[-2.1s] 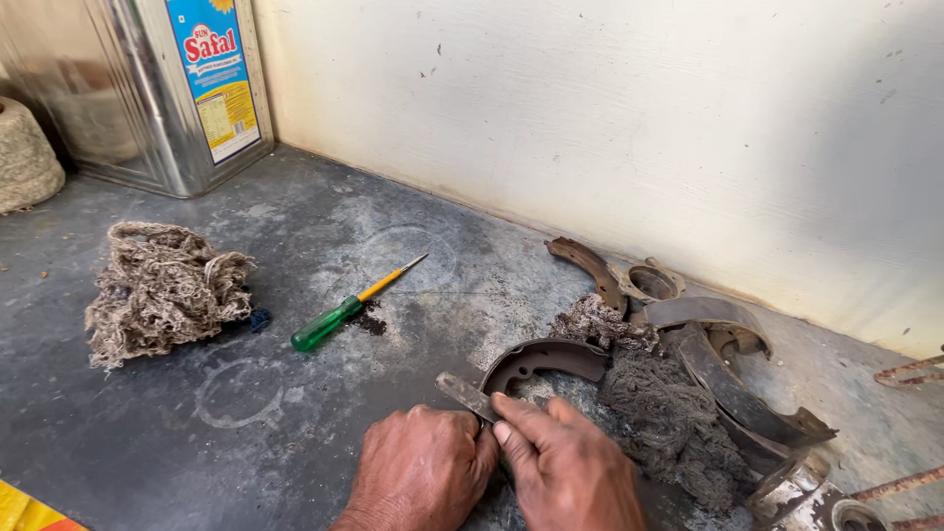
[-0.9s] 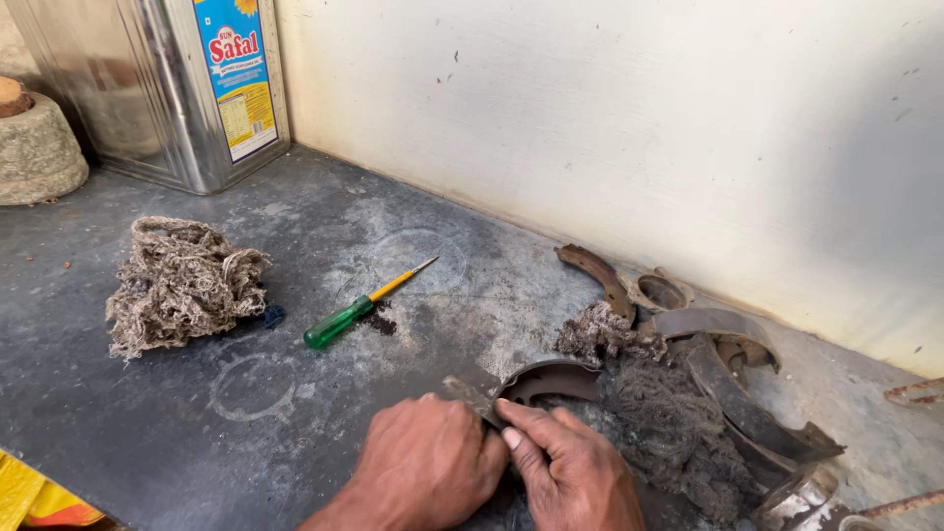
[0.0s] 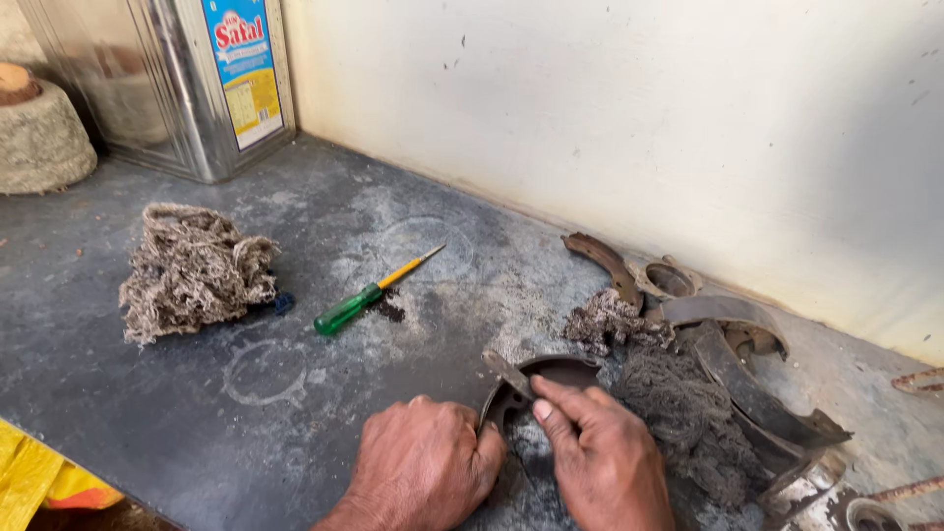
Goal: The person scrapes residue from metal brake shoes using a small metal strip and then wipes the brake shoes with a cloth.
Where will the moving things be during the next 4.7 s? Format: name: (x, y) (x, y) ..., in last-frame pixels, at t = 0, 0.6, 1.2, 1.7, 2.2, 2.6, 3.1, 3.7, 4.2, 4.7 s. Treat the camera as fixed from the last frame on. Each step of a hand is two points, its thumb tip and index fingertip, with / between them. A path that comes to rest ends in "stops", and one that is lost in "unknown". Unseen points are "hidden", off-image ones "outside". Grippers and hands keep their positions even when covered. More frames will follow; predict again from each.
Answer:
curved dark metal brake shoe: (504, 395) (506, 399) (510, 397) (516, 384) (520, 378) (507, 391) (515, 391) (518, 386) (514, 387) (519, 394)
flat metal strip: (510, 375) (509, 375) (526, 372) (499, 377) (494, 382) (499, 373) (532, 379) (536, 367) (529, 368) (533, 377)
left hand: (487, 433)/(454, 459) (483, 439)/(448, 468) (488, 441)/(451, 473) (492, 432)/(457, 462) (490, 432)/(458, 452) (494, 432)/(458, 459) (494, 431)/(465, 455) (498, 425)/(465, 456) (492, 426)/(460, 455) (500, 429)/(469, 446)
right hand: (535, 403)/(541, 374) (534, 392)/(537, 370) (553, 395)/(556, 373) (546, 421)/(545, 398) (523, 419)/(534, 394) (534, 411)/(538, 382) (554, 411)/(556, 384) (560, 399)/(563, 381) (554, 395)/(550, 374) (559, 412)/(561, 387)

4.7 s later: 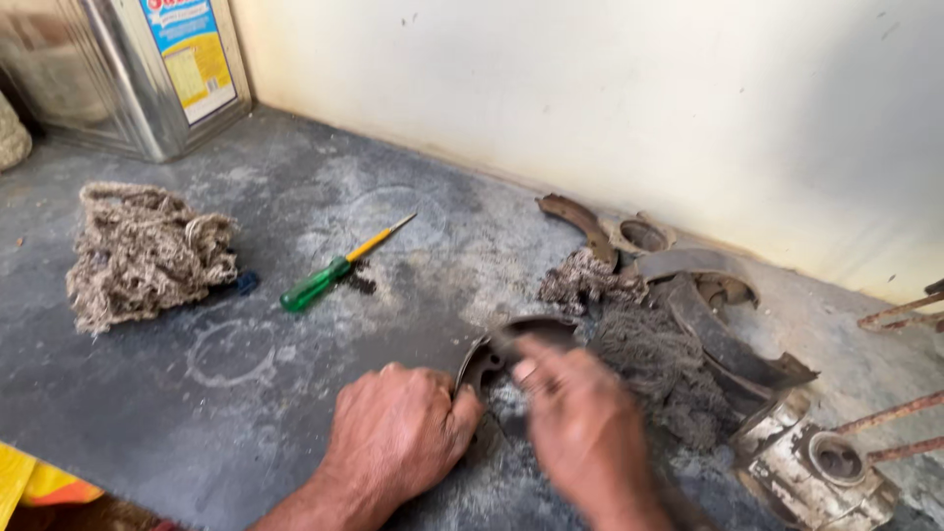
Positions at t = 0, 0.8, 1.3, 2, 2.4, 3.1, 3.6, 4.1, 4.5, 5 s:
curved dark metal brake shoe: (487, 357) (468, 368) (466, 369) (464, 372) (465, 379) (472, 375) stops
flat metal strip: (501, 341) (460, 345) (467, 335) (481, 332) (456, 350) (454, 347) (464, 342) (518, 322) (485, 337) (512, 322)
left hand: (469, 393)/(439, 412) (471, 384)/(427, 397) (449, 392)/(425, 418) (448, 397)/(422, 425) (453, 394)/(429, 410) (463, 393)/(437, 409) (459, 389)/(435, 406) (454, 397)/(425, 434) (459, 392)/(434, 415) (456, 397)/(426, 430)
right hand: (528, 372)/(531, 348) (486, 371)/(490, 342) (503, 372)/(500, 346) (507, 360)/(509, 335) (489, 382)/(489, 357) (496, 382)/(487, 356) (501, 371)/(496, 346) (545, 353)/(551, 338) (513, 360)/(517, 343) (534, 346)/(539, 331)

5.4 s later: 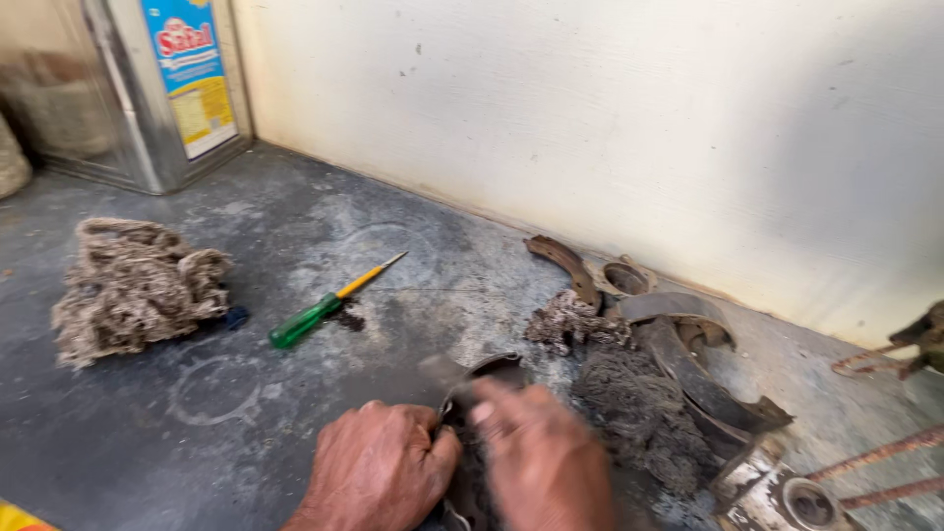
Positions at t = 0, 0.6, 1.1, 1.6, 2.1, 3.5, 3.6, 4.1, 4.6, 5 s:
curved dark metal brake shoe: (459, 413) (454, 405) (459, 405) (443, 430) (454, 416) (449, 406) stops
flat metal strip: (451, 378) (514, 359) (472, 373) (435, 392) (470, 376) (493, 352) (488, 349) (476, 353) (469, 357) (473, 350)
left hand: (447, 434)/(422, 451) (444, 433)/(416, 458) (454, 412)/(427, 400) (431, 449)/(415, 426) (435, 452)/(421, 403) (427, 447)/(420, 397) (428, 447)/(419, 392) stops
right hand: (488, 403)/(479, 387) (534, 392)/(538, 379) (500, 399)/(507, 383) (469, 436)/(470, 405) (502, 410)/(503, 389) (509, 396)/(517, 325) (505, 387)/(508, 327) (500, 393)/(493, 336) (498, 405)/(492, 347) (492, 386)/(491, 331)

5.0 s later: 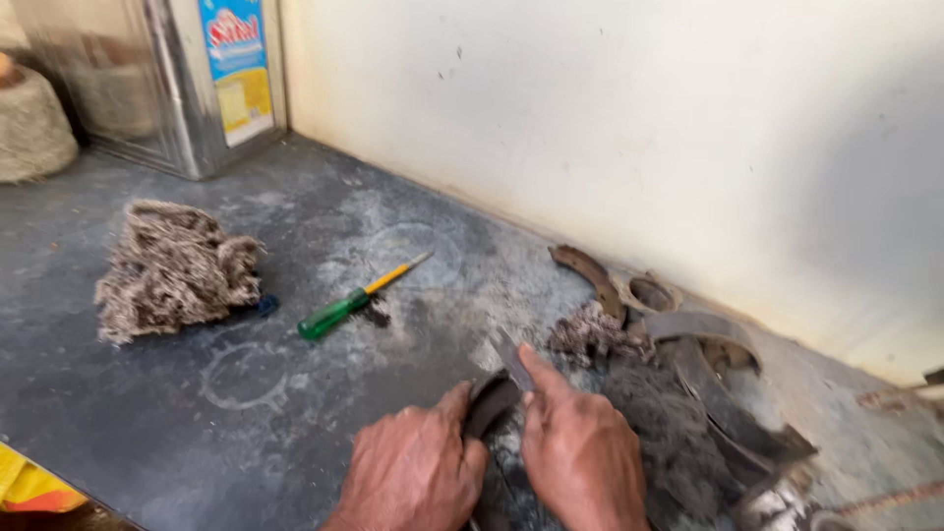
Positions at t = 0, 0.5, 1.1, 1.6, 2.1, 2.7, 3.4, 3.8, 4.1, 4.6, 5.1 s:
flat metal strip: (510, 358) (512, 365) (513, 369) (510, 363) (503, 372) (506, 365) (511, 368) (508, 365) (499, 369) (496, 373) (501, 380)
left hand: (467, 446)/(453, 388) (467, 446)/(455, 390) (465, 449)/(449, 394) (469, 447)/(452, 390) (468, 450)/(453, 395) (466, 449)/(450, 392) (461, 449)/(451, 394) (466, 450)/(452, 397) (465, 453)/(452, 397) (466, 449)/(464, 409) (460, 454)/(444, 437)
right hand: (527, 396)/(528, 341) (528, 404)/(533, 352) (525, 401)/(529, 348) (529, 410)/(532, 362) (521, 417)/(524, 362) (527, 410)/(530, 359) (531, 411)/(528, 356) (521, 399)/(522, 351) (509, 404)/(512, 357) (519, 421)/(520, 376) (520, 417)/(526, 373)

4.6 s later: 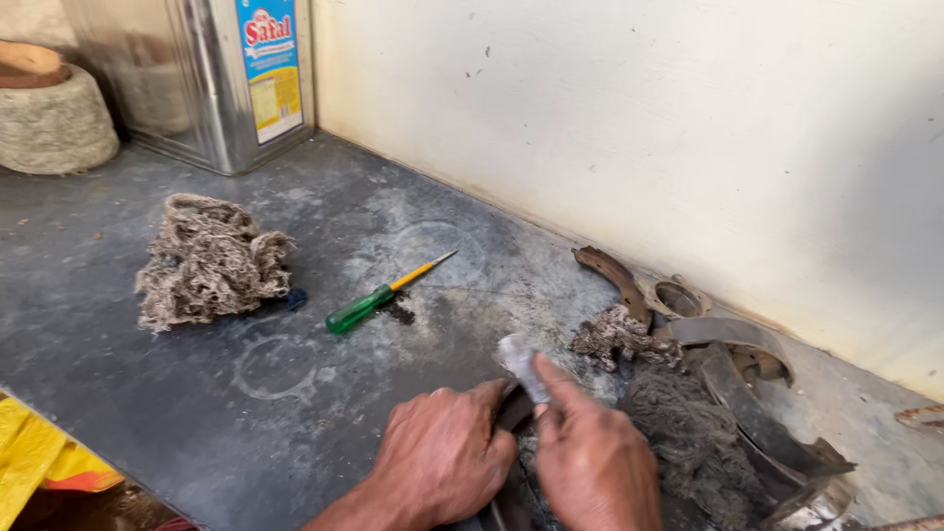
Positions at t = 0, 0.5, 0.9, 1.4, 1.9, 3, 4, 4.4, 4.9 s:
curved dark metal brake shoe: (512, 414) (508, 416) (507, 422) (507, 417) (510, 417) (506, 409) (556, 377) (559, 374) (552, 384)
flat metal strip: (524, 369) (530, 375) (507, 389) (517, 377) (542, 370) (520, 378) (515, 396) (515, 395) (615, 400)
left hand: (495, 442)/(492, 403) (488, 447)/(472, 430) (496, 442)/(475, 431) (490, 441)/(476, 430) (489, 448)/(477, 436) (502, 510)/(488, 431) (521, 467)/(479, 436) (524, 466)/(476, 440) (391, 291)/(348, 253)
right hand: (547, 417)/(548, 372) (549, 413)/(555, 369) (539, 440)/(533, 383) (539, 409)/(544, 362) (551, 400)/(554, 350) (537, 418)/(541, 361) (543, 445)/(538, 395) (543, 440)/(536, 393) (631, 428)/(637, 384)

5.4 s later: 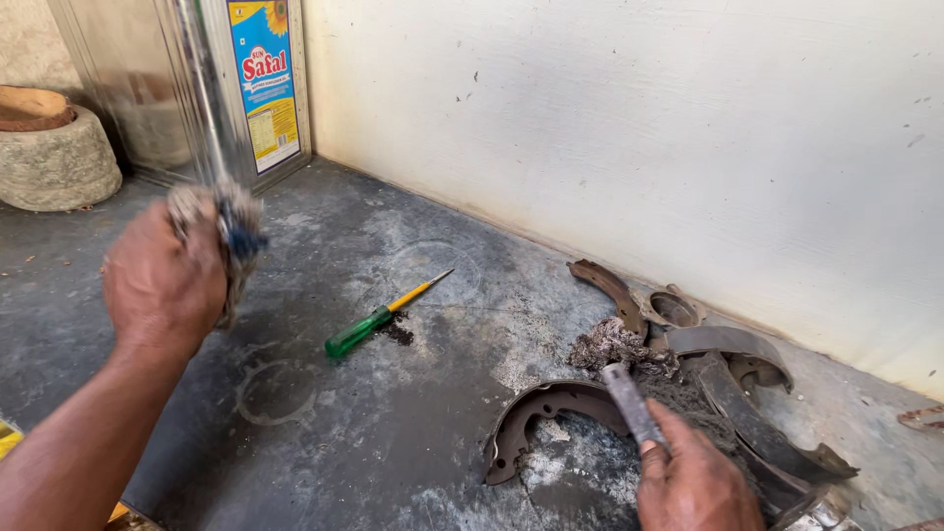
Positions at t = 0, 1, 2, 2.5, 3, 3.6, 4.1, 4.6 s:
flat metal strip: (633, 406) outside stops
beige cotton waste rag with blue bit: (218, 239) (590, 448) (656, 417) (658, 445) (701, 465) (692, 430) (642, 415) (635, 494)
left hand: (214, 207)/(197, 227) (508, 362)/(625, 395) (549, 392)/(699, 455) (549, 391)/(676, 416) (490, 367)/(574, 393) outside/(681, 516) outside/(654, 449) outside/(638, 413)
right hand: (642, 444)/(648, 405) (578, 468)/(579, 414) (652, 405)/(641, 373) (649, 429)/(659, 376) (693, 444)/(698, 393) (701, 424)/(674, 390) (668, 427)/(646, 393) (680, 421)/(578, 403)

